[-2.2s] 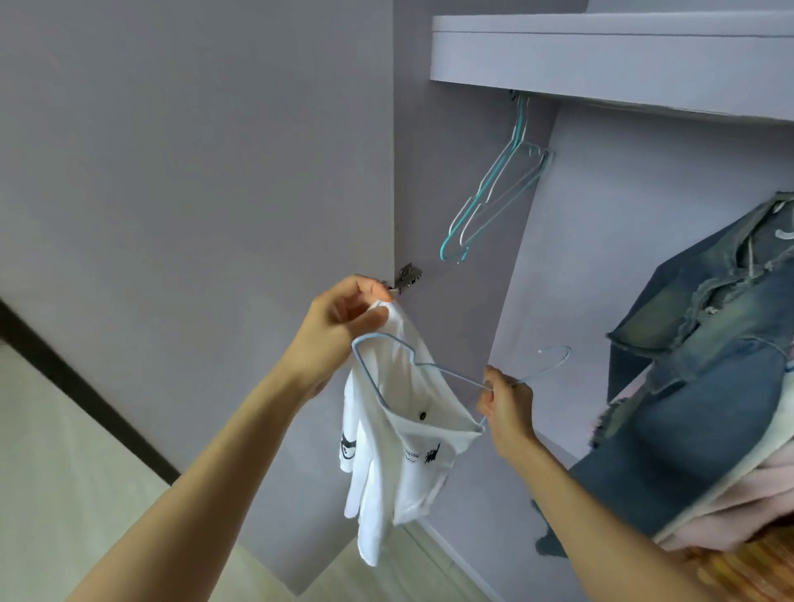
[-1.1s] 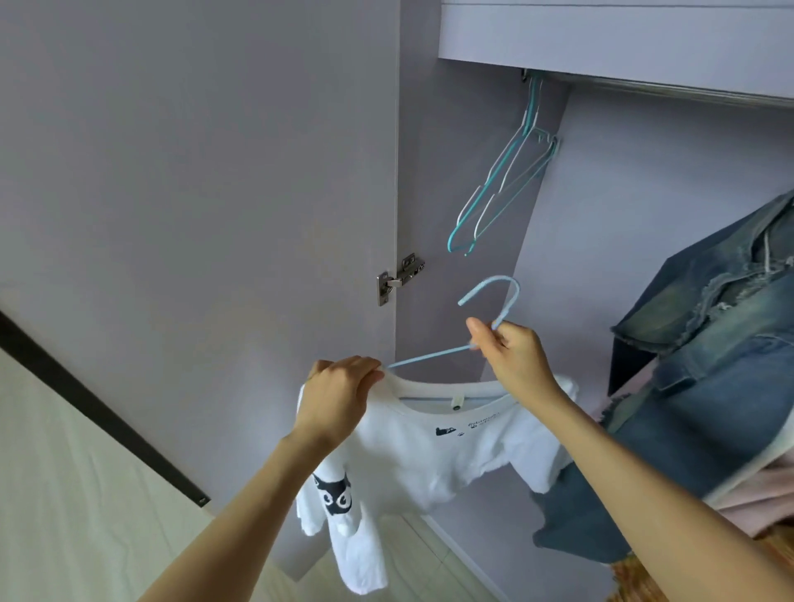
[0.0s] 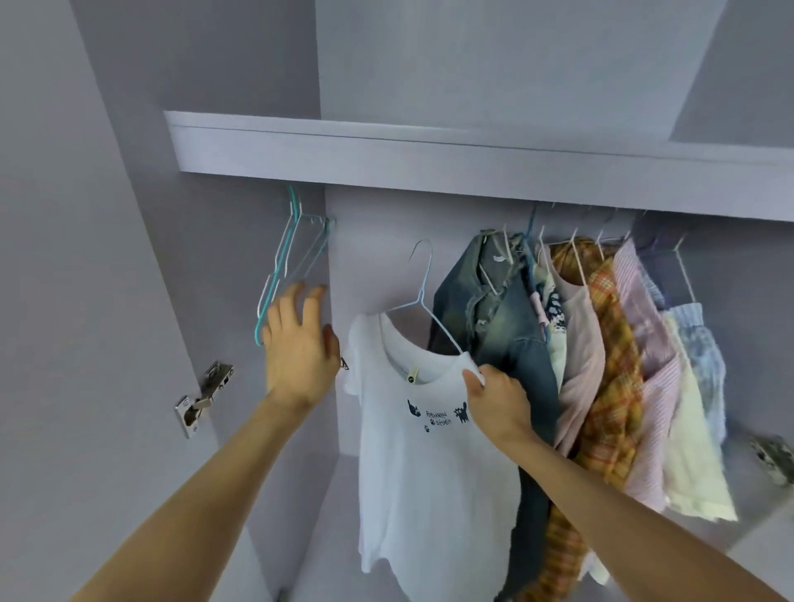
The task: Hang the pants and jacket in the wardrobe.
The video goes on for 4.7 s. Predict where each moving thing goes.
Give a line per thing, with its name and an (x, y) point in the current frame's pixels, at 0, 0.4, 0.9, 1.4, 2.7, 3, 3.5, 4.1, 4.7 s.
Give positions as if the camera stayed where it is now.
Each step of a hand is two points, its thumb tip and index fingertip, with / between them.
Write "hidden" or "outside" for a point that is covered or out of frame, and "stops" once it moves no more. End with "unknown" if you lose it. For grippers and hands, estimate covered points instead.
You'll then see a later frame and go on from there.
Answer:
white T-shirt with black print: (432, 465) (426, 387) (444, 387) (450, 371) stops
light blue wire hanger: (419, 313) (473, 257) (464, 261) (474, 268) stops
left hand: (323, 333)/(319, 292) (378, 245)/(401, 169) (386, 248)/(402, 167) (314, 371)/(305, 311) unknown
right hand: (467, 365)/(477, 386) (475, 304)/(480, 315) (461, 310)/(467, 316) (395, 381)/(384, 360) unknown

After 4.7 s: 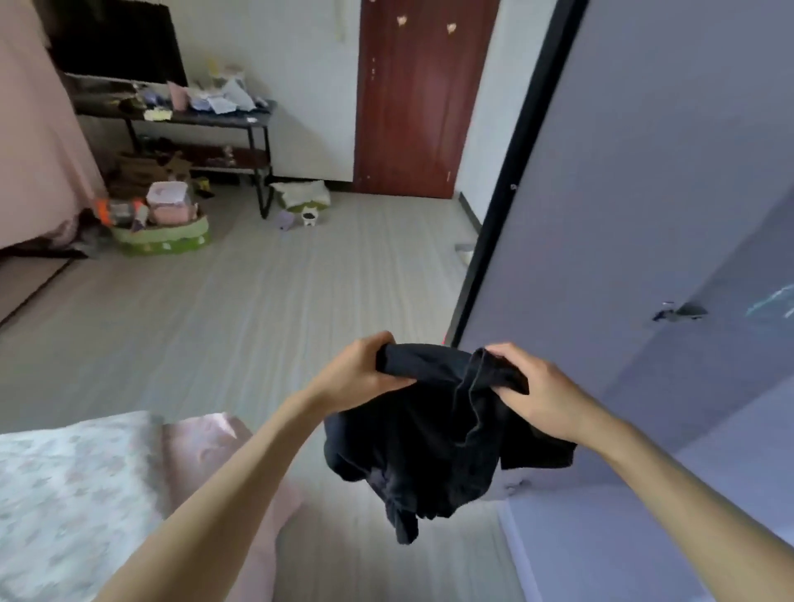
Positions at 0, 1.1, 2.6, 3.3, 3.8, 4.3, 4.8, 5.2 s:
black collared short-sleeve top: (434, 428) (610, 438) (590, 431) (646, 434) (645, 438) (695, 352) (710, 316) (713, 322)
left hand: (411, 377)/(393, 366) (585, 391)/(554, 372) (629, 350)/(667, 343) (593, 429)/(573, 379) (599, 324)/(603, 327) (700, 258)/(705, 257) (712, 245)/(716, 247) (715, 254)/(724, 252)
right hand: (489, 385)/(470, 362) (690, 431)/(695, 423) (682, 340)/(659, 352) (756, 329)/(748, 332) (736, 453)/(750, 423) outside/(792, 376) outside/(783, 293) outside

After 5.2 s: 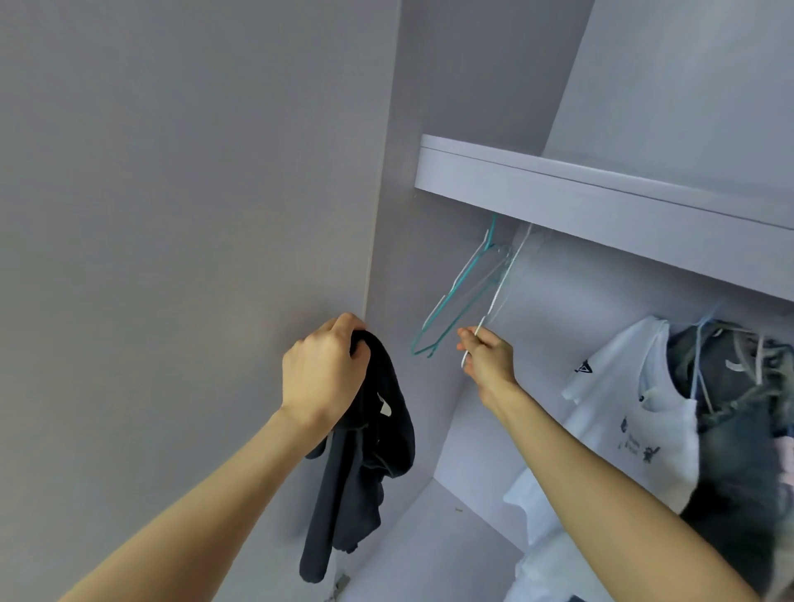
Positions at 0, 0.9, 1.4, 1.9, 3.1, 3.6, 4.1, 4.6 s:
black collared short-sleeve top: (360, 453) outside outside outside outside outside outside outside
white wire hanger: (502, 285) outside (415, 572) outside outside (305, 549) (337, 543) outside
left hand: (348, 332)/(358, 324) (289, 537)/(308, 523) (326, 569)/(339, 576) (240, 561)/(248, 529) outside (209, 511)/(239, 510) (225, 496)/(253, 491) (347, 512)/(356, 512)
right hand: (461, 333)/(457, 338) (557, 582)/outside (488, 494)/(490, 567) (415, 504)/(434, 581) (480, 497)/(467, 466) (479, 492)/(470, 457) (549, 510)/(540, 493) (466, 528)/(452, 511)

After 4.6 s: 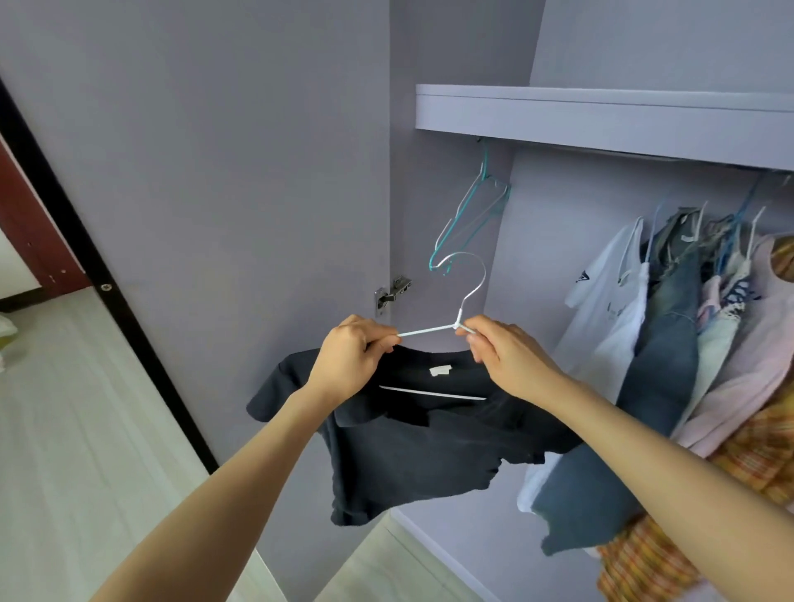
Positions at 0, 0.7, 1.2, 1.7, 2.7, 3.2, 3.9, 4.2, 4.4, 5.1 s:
black collared short-sleeve top: (416, 441) (491, 442) (476, 418) (532, 390) (573, 308) (590, 291) stops
white wire hanger: (447, 345) (522, 353) (490, 326) (545, 281) (620, 211) (626, 214) stops
left hand: (391, 334)/(397, 338) (418, 328)/(418, 300) (456, 304)/(462, 313) (486, 254)/(493, 222) (547, 196)/(580, 128) (511, 263)/(532, 208) outside unknown
right hand: (467, 336)/(458, 332) (552, 337)/(540, 344) (575, 379)/(570, 375) (596, 327)/(594, 336) (598, 266)/(617, 235) (572, 303)/(587, 274) outside outside unknown

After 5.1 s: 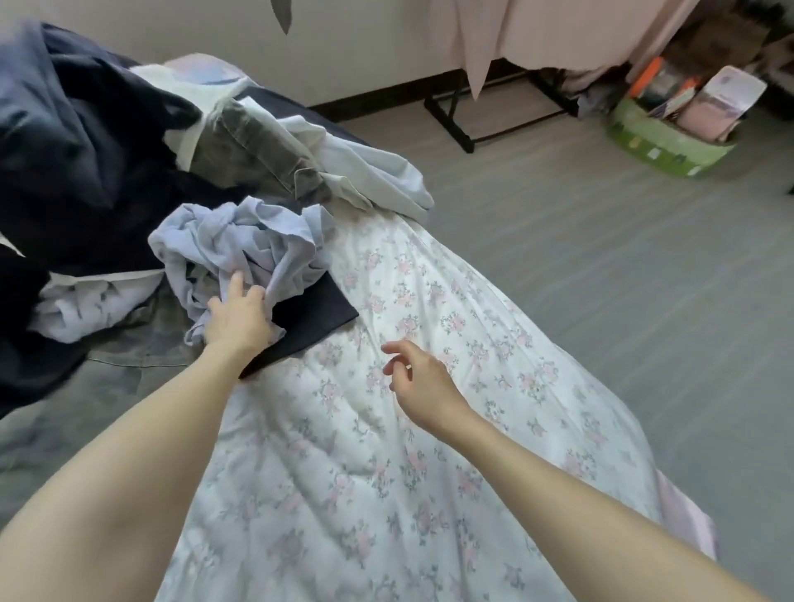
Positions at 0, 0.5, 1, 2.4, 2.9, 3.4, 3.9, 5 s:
light grey T-shirt with dog print: (242, 258) (327, 393) (444, 543) outside hidden hidden hidden hidden
left hand: (255, 317)/(254, 292) (436, 557)/(435, 563) (407, 588)/(415, 525) outside unknown
right hand: (397, 358)/(379, 344) (406, 436)/(397, 426) outside outside unknown

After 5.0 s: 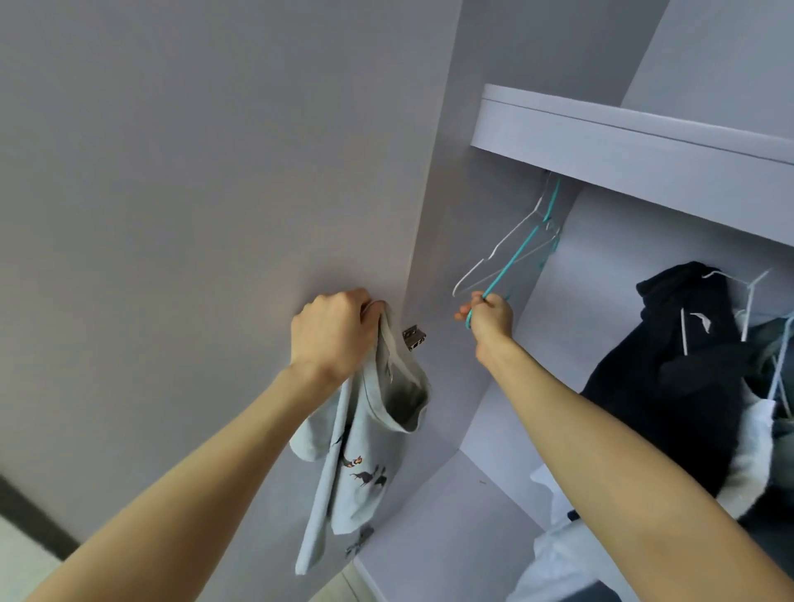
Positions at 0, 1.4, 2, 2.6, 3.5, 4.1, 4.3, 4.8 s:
light grey T-shirt with dog print: (366, 434) (381, 539) (399, 532) (393, 524) (423, 514) (392, 522) (381, 516) (369, 514)
turquoise plastic hanger: (519, 261) (504, 431) (459, 413) (463, 387) (457, 406) (438, 418) (421, 407) (415, 429)
left hand: (370, 293)/(360, 313) (398, 405)/(385, 419) (401, 400)/(393, 423) (291, 384)/(301, 397) (338, 380)/(336, 412) (394, 420)/(387, 421) (367, 408)/(366, 414) (358, 409)/(350, 407)
right hand: (479, 298)/(470, 298) (570, 465)/(560, 477) (517, 411)/(508, 422) (547, 385)/(533, 391) (467, 369)/(471, 386) (432, 381)/(428, 398) (456, 415)/(460, 393) (511, 406)/(491, 401)

